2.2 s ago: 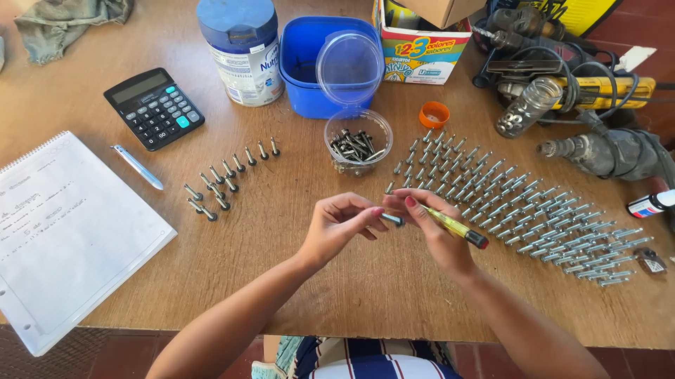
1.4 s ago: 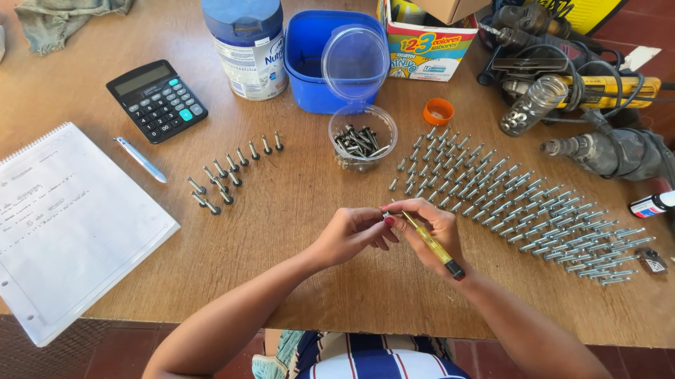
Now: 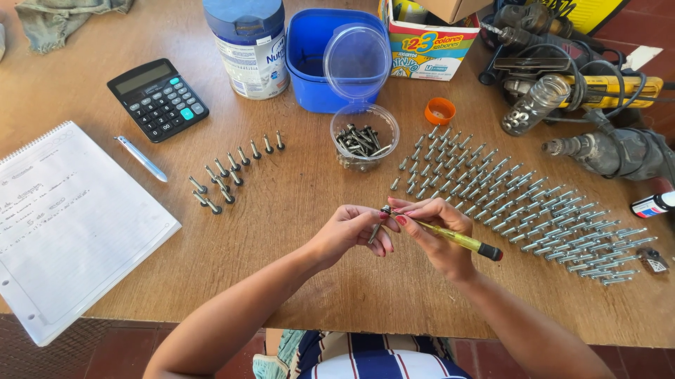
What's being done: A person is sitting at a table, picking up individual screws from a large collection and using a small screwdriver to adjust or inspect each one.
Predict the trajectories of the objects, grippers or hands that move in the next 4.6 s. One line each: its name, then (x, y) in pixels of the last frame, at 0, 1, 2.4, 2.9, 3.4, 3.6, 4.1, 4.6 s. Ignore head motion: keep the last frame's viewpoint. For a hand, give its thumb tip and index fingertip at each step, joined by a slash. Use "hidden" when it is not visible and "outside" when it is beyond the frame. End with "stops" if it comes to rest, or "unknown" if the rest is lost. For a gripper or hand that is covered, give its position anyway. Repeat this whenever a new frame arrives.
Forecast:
small yellow screwdriver with black cap: (451, 236) (446, 247) (443, 251) stops

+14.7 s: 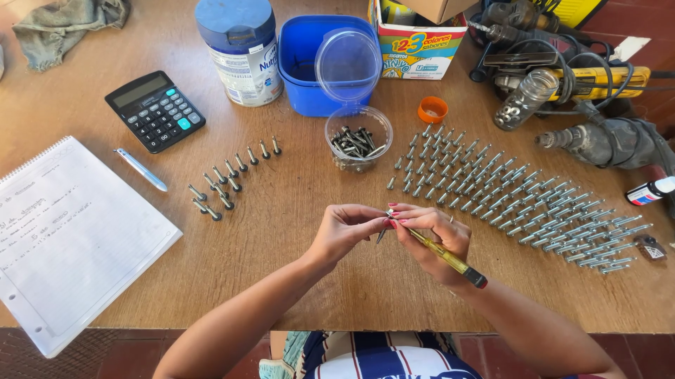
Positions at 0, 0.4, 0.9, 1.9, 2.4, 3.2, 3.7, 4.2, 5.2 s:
small yellow screwdriver with black cap: (440, 252) (439, 252) (440, 252) (440, 252) (449, 239) (452, 189) (445, 214) (442, 215) (444, 222)
left hand: (390, 223)/(389, 214) (391, 226)/(388, 219) (388, 225)/(392, 216) (392, 228)/(392, 220) (392, 224)/(385, 218) (378, 208)/(389, 214) (378, 210)/(388, 218) stops
right hand: (389, 222)/(398, 226) (387, 224)/(396, 228) (389, 222)/(400, 227) (389, 223)/(398, 227) (401, 217)/(406, 216) (421, 200)/(416, 217) (405, 204)/(400, 199) (399, 217)/(395, 210) (401, 221)/(402, 214)

